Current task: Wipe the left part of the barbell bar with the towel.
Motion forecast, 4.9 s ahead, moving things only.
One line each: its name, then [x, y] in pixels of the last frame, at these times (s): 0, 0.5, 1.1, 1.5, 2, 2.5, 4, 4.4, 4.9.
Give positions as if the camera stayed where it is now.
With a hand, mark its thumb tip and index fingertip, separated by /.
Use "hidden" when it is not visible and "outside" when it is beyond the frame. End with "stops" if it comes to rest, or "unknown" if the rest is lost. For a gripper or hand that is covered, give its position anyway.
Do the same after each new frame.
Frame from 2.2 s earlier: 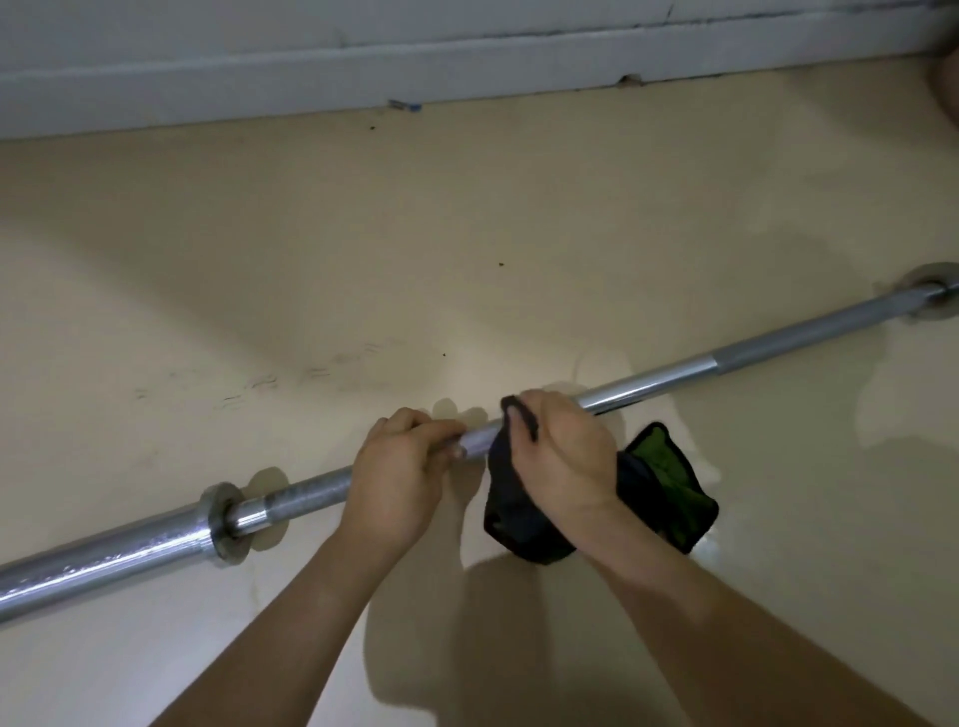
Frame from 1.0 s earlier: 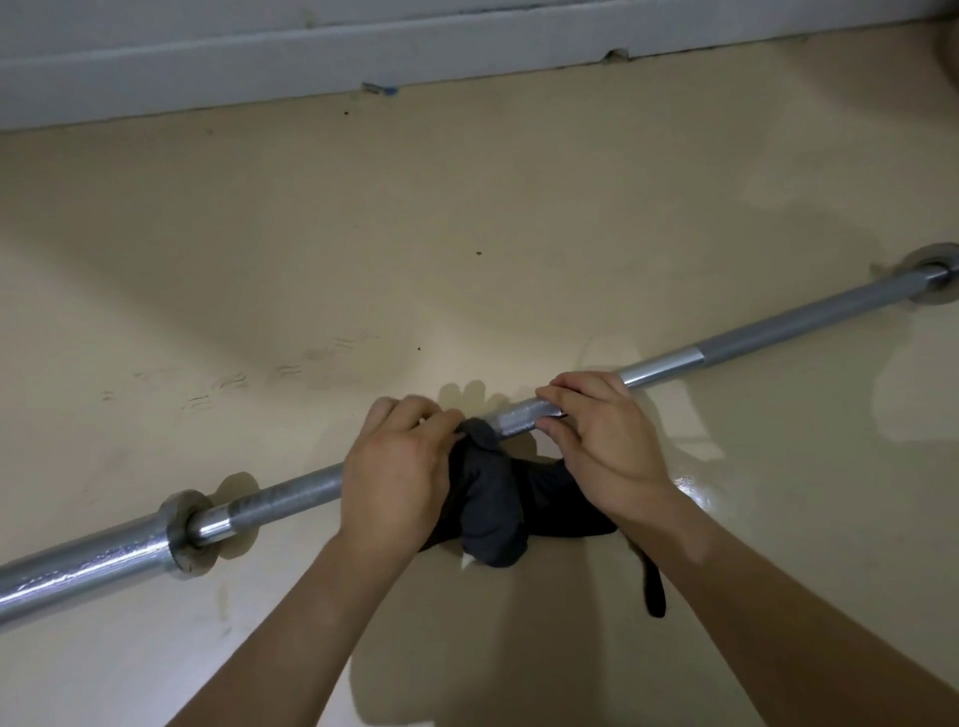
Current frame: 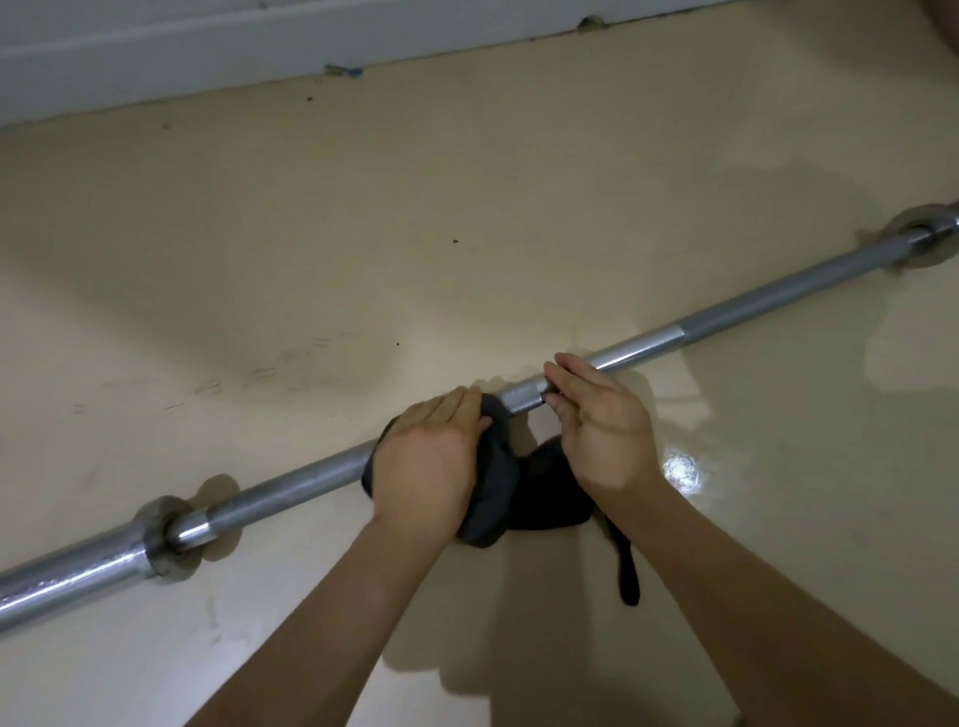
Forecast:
dark grey and green towel: [506, 483] [465, 491] [464, 468] [488, 475] [483, 465] [507, 466] [455, 463] [434, 512] [439, 477]
steel barbell bar: [524, 394] [485, 407] [537, 390] [468, 413] [462, 395] [489, 372] [415, 404] [410, 417] [365, 419]
left hand: [475, 417]/[468, 409] [401, 433]/[400, 441] [398, 494]/[411, 435] [391, 459]/[408, 422] [344, 460]/[387, 409] [356, 435]/[371, 409] [170, 527]/[164, 492] [95, 633]/[129, 556] [116, 597]/[142, 488]
right hand: [561, 396]/[550, 369] [538, 380]/[527, 365] [497, 425]/[503, 387] [532, 403]/[531, 379] [497, 364]/[509, 342] [388, 394]/[394, 395] [295, 440]/[304, 438] [288, 445]/[312, 441] [235, 480]/[232, 476]

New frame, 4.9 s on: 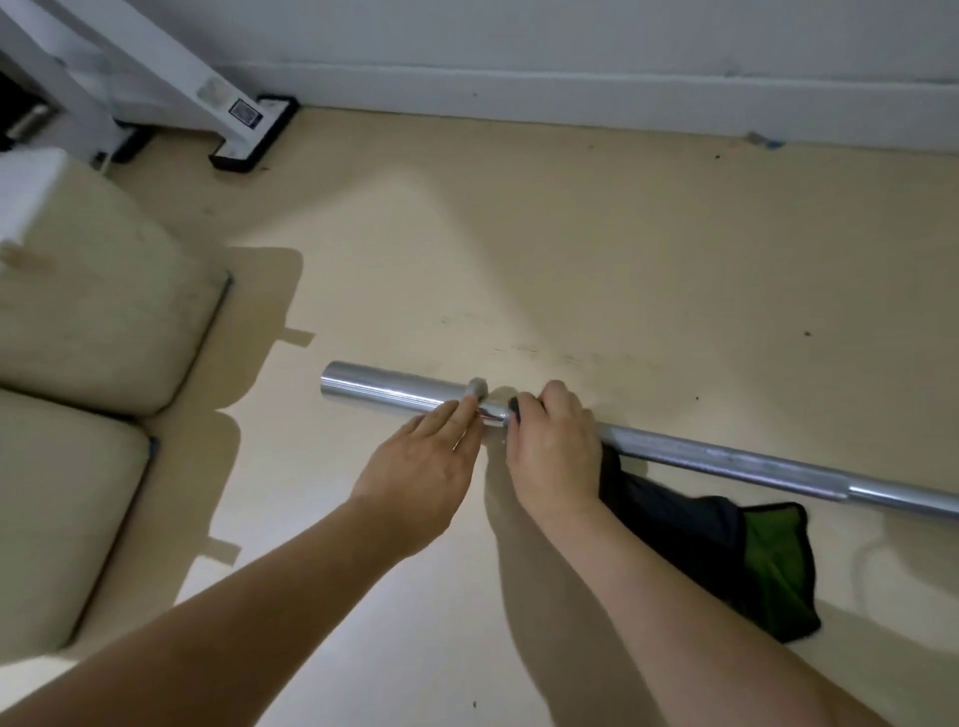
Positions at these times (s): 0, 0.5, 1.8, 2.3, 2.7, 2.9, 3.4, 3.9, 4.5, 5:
dark grey and green towel: [692, 540] [654, 512] [667, 501] [581, 496] [600, 505] [654, 518] [677, 512] [648, 516] [649, 534] [732, 520]
steel barbell bar: [659, 448] [659, 436] [652, 443] [721, 468] [741, 477] [671, 458] [692, 466] [658, 461] [803, 494] [749, 431]
left hand: [444, 460]/[484, 398] [469, 431]/[503, 388] [477, 441]/[495, 385] [474, 461]/[495, 393] [478, 463]/[496, 401] [483, 468]/[500, 406] [481, 469]/[514, 401] [496, 479]/[518, 412] [529, 496]/[560, 419] [502, 440]/[544, 386]
right hand: [523, 429]/[526, 425] [527, 410]/[530, 411] [536, 425]/[538, 425] [610, 440]/[611, 442] [630, 445]/[631, 447] [512, 427]/[515, 431] [568, 444]/[570, 445] [695, 459]/[693, 472] [682, 468]/[681, 463] [611, 413]/[607, 408]

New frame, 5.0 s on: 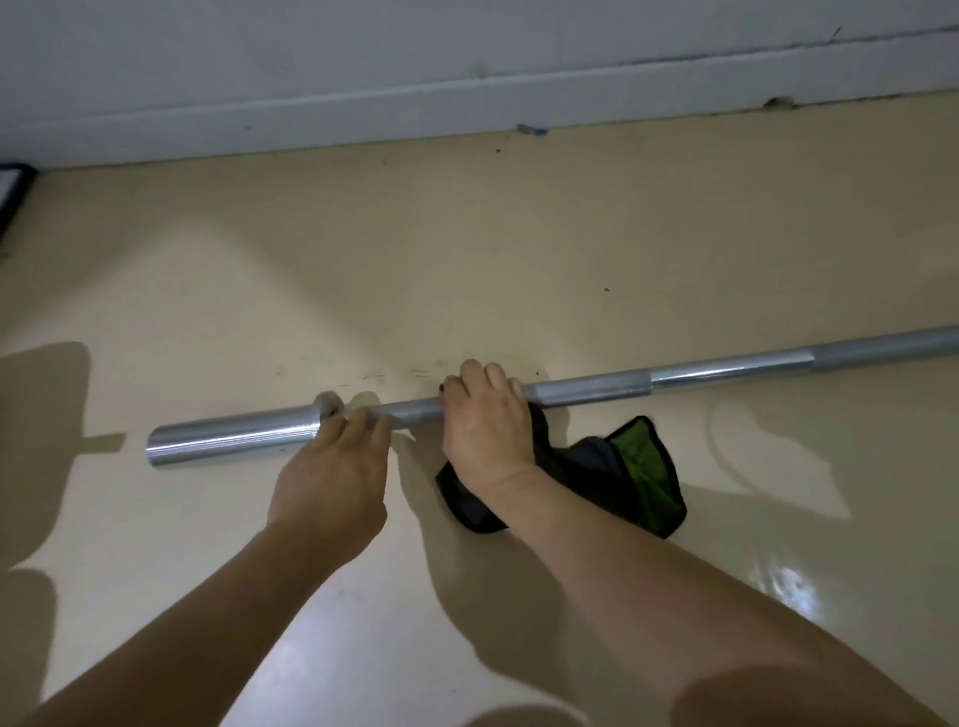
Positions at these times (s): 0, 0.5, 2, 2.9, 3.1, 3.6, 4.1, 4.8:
dark grey and green towel: [587, 472] [547, 463] [519, 457] [626, 461] [648, 441] [674, 428] [634, 455] [603, 474]
steel barbell bar: [577, 390] [526, 375] [601, 364] [597, 369] [648, 361] [670, 366] [675, 367] [704, 368]
left hand: [360, 478]/[390, 408] [353, 451]/[371, 399] [392, 431]/[397, 368] [569, 446]/[563, 349] [563, 433]/[565, 347] [593, 426]/[567, 359] [597, 442]/[578, 370] [544, 467]/[555, 406]
right hand: [463, 412]/[458, 409] [421, 386]/[423, 388] [529, 387]/[530, 374] [637, 370]/[636, 368] [699, 365]/[694, 358] [721, 355]/[723, 358] [598, 380]/[587, 379] [584, 385]/[549, 382]

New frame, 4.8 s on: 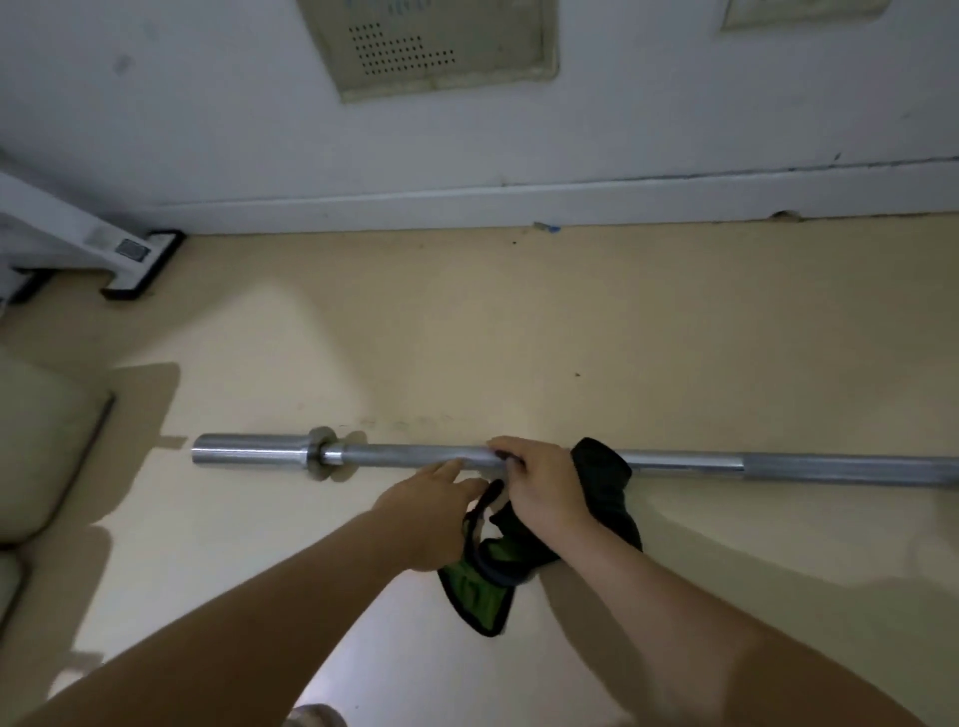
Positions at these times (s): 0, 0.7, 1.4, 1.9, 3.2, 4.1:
dark grey and green towel: [517, 543] [468, 550] [369, 524] [248, 535] [265, 505] [151, 510]
steel barbell bar: [637, 462] [550, 467] [252, 458] [376, 463] [377, 446] [254, 442]
left hand: [461, 525]/[489, 473] [260, 506]/[336, 467] [296, 486]/[325, 439] [242, 488]/[270, 479] [237, 465]/[245, 439] [131, 447]/[129, 464]
right hand: [514, 459]/[487, 451] [411, 450]/[405, 432] [342, 451]/[361, 465] [312, 463]/[326, 457] [292, 439]/[321, 435] [171, 497]/[181, 500]

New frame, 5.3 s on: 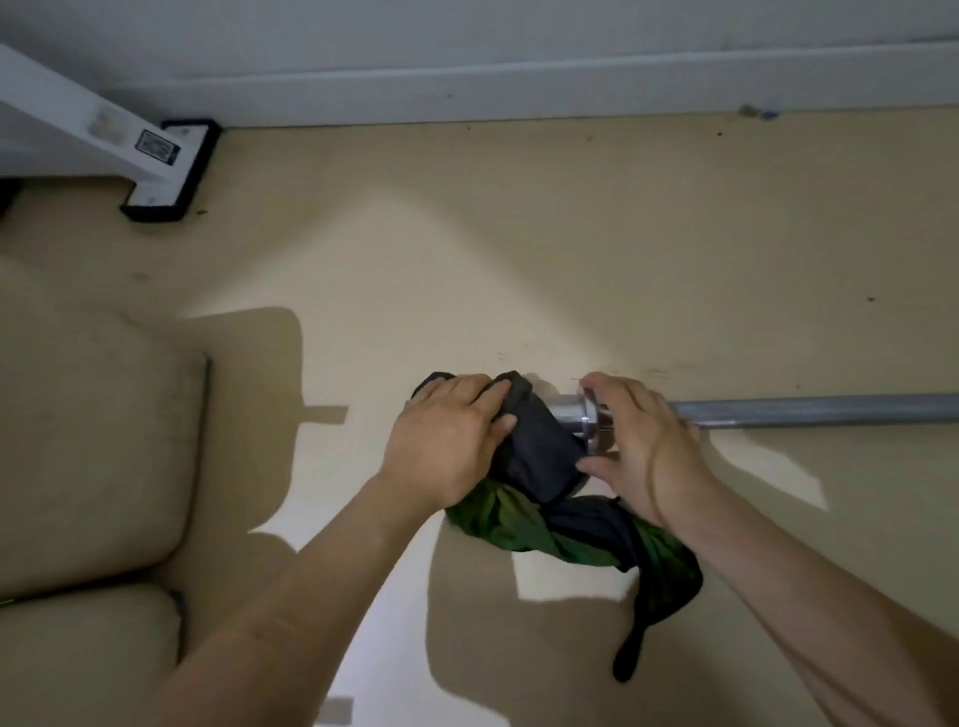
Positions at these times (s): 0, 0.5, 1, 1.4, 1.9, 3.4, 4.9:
dark grey and green towel: [539, 480] [489, 483] [503, 479] [571, 502] [566, 502] [495, 523] [572, 545]
steel barbell bar: [704, 414] [682, 420] [700, 422] [739, 431] [725, 462] [724, 495] [641, 505]
left hand: [506, 418]/[502, 382] [454, 465]/[440, 387] [470, 464]/[456, 397] [554, 463]/[558, 401] [535, 498]/[542, 441] [453, 534]/[455, 457] [403, 494]/[411, 478]
right hand: [577, 462]/[584, 377] [570, 449]/[575, 371] [575, 451]/[576, 368] [580, 452]/[578, 381] [593, 503]/[581, 442] [574, 523]/[561, 445] [447, 501]/[450, 465]

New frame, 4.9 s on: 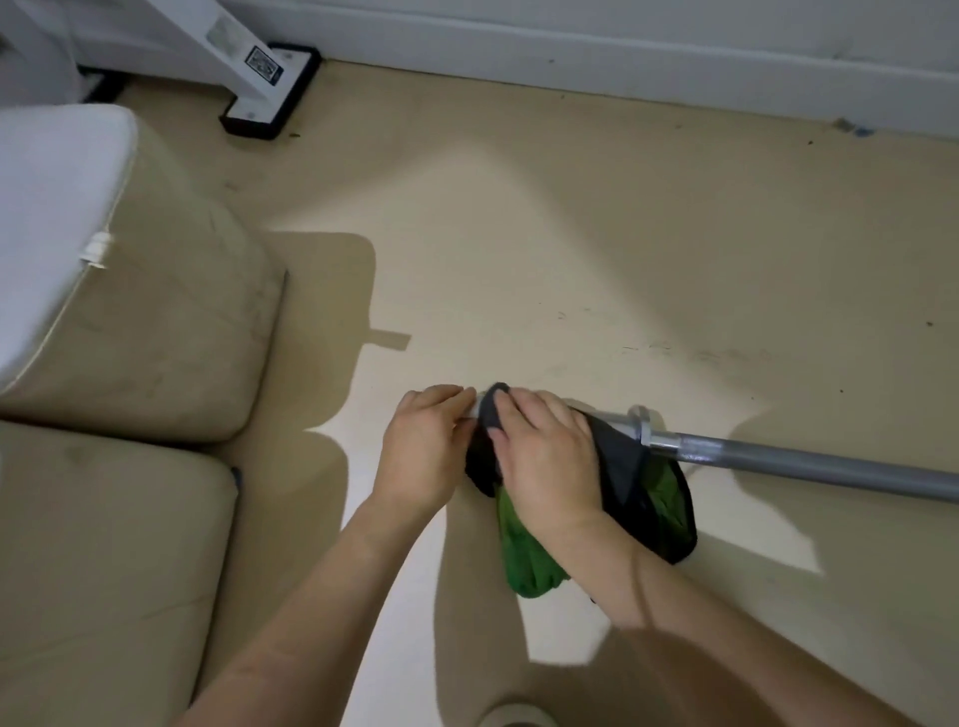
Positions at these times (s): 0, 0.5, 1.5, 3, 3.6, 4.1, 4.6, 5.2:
dark grey and green towel: [611, 487] [612, 491] [555, 493] [607, 458] [588, 448] [607, 424] [625, 426] [625, 444]
steel barbell bar: [697, 450] [711, 458] [709, 391] [701, 354] [737, 328] [763, 306] [768, 325] [808, 341]
left hand: [461, 416]/[470, 405] [460, 427]/[472, 402] [512, 356]/[513, 334] [494, 342]/[507, 324] [521, 336]/[523, 296] [527, 318]/[536, 283] [507, 360]/[514, 325] [521, 370]/[507, 346]
right hand: [502, 429]/[507, 400] [523, 440]/[502, 414] [547, 385]/[542, 350] [508, 359]/[505, 333] [623, 337]/[610, 313] [661, 303]/[656, 277] [654, 339]/[640, 320] [655, 324]/[639, 300]

